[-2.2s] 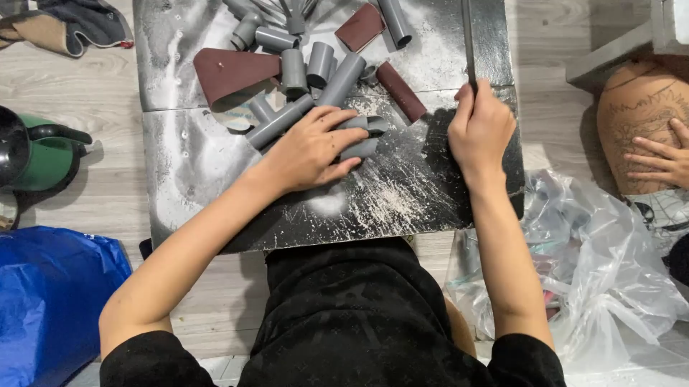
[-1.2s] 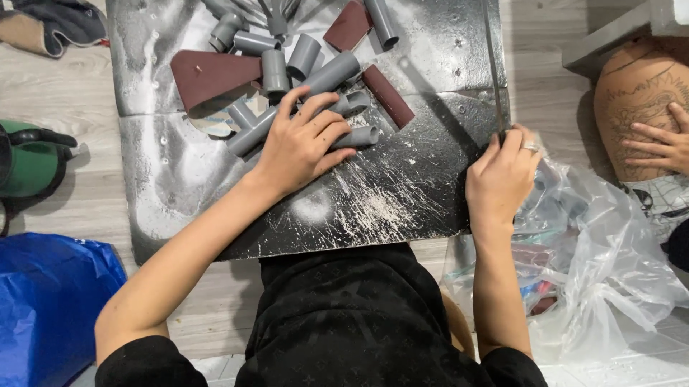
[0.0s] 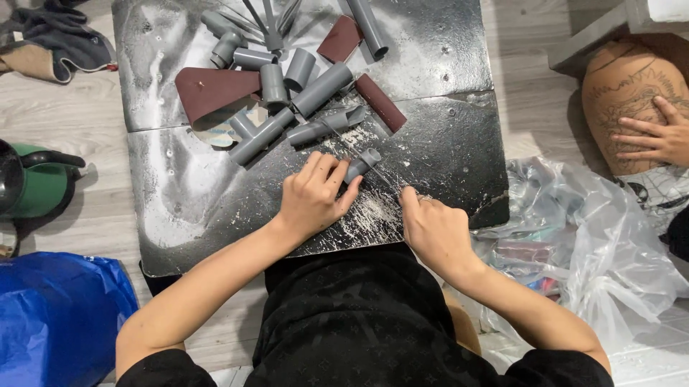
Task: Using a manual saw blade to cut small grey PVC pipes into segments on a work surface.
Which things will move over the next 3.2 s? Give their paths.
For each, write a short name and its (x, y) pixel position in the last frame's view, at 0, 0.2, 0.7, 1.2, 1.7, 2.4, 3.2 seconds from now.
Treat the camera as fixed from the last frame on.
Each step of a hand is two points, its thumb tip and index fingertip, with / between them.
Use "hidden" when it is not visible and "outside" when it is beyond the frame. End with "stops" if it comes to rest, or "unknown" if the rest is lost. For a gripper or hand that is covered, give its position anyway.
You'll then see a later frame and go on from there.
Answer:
thin metal saw blade: (368, 162) (365, 158) (343, 146) (363, 164) (352, 155) (374, 170) (375, 169)
grey PVC pipe with slanted end: (326, 126) (326, 126) (326, 126) (326, 126) (326, 126) (321, 129) (248, 116)
left hand: (358, 175)/(344, 163) (358, 175)/(347, 162) (359, 178)/(348, 168) (356, 178)/(344, 168) (358, 178)/(345, 171) (284, 142)/(283, 137) (232, 141)/(222, 124)
right hand: (408, 200)/(412, 202) (414, 201)/(412, 206) (409, 189)/(405, 196) (419, 208)/(417, 215) (412, 199)/(410, 206) (418, 204)/(421, 211) (413, 203)/(419, 208)

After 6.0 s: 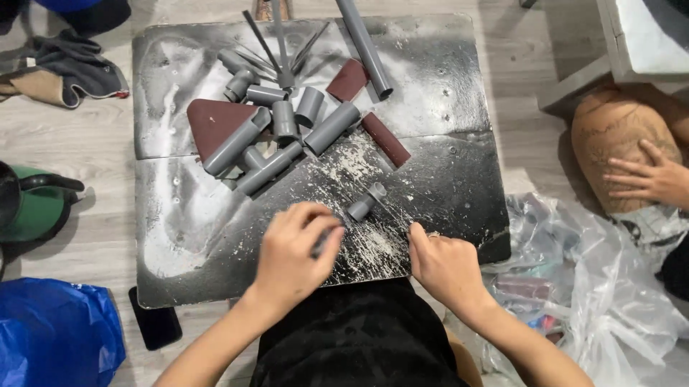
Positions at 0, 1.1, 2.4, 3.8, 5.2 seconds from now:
thin metal saw blade: (388, 206) (392, 215) (365, 200) (378, 208) (391, 219)
left hand: (342, 230)/(337, 226) (368, 214)/(351, 204) (373, 218)/(353, 211) (371, 212)/(350, 207) (378, 218)/(357, 211)
right hand: (418, 239)/(420, 242) (424, 248)/(428, 245) (410, 233)/(410, 237) (425, 246)/(423, 248) (435, 257)/(434, 261)

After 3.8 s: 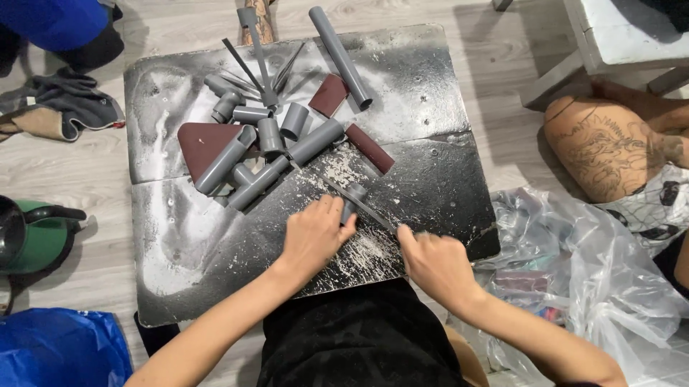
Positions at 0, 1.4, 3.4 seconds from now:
thin metal saw blade: (364, 209) (377, 217) (401, 77)
short grey PVC pipe: (351, 205) (359, 211) (339, 185)
right hand: (412, 242)/(410, 244) (421, 252)/(421, 256) (416, 118)/(429, 111)

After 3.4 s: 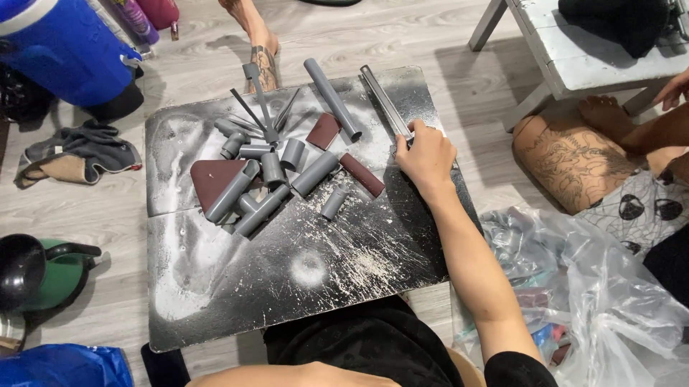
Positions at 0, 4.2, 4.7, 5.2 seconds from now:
thin metal saw blade: (384, 104) (377, 99) (369, 103) (358, 109)
right hand: (400, 139)/(412, 132) (396, 135)/(403, 129) (391, 142)/(400, 132) (384, 138)/(392, 131)

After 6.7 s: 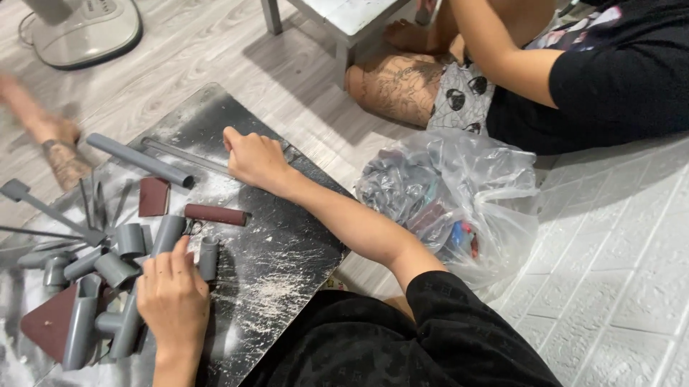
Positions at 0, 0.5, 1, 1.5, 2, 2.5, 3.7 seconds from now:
left hand: (184, 257)/(181, 239) (166, 259)/(164, 244) (156, 263)/(153, 253) (151, 269)/(149, 248) (161, 271)/(161, 247) (142, 261)/(150, 244) (146, 262)/(153, 250)
right hand: (241, 155)/(233, 150) (221, 159)/(210, 160) (213, 163)/(201, 167) (214, 173)/(197, 180) (214, 178)/(185, 189) (191, 171)/(169, 168) (213, 162)/(188, 175)

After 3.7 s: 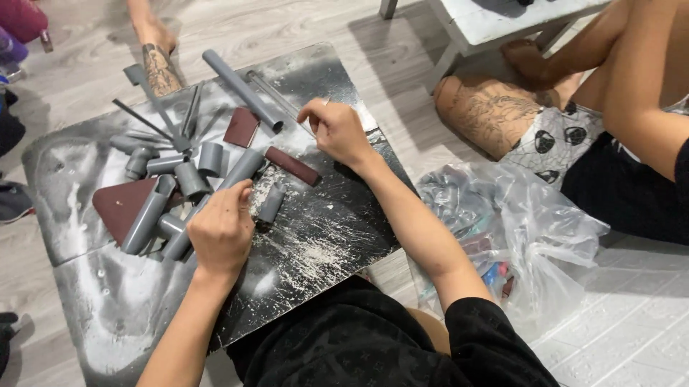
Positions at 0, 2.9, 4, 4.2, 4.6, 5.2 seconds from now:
long grey PVC pipe: (243, 91) (243, 91) (243, 91) (249, 107) (272, 131) (275, 135)
left hand: (243, 187)/(249, 178) (210, 226)/(175, 177) (213, 199)/(205, 198) (211, 199)/(203, 200) (217, 206)/(219, 203) (226, 212)/(229, 206)
right hand: (322, 117)/(298, 121) (301, 131)/(316, 140) (268, 152)/(257, 128) (275, 147)/(265, 126) (288, 141)/(283, 137) (295, 136)/(287, 132)

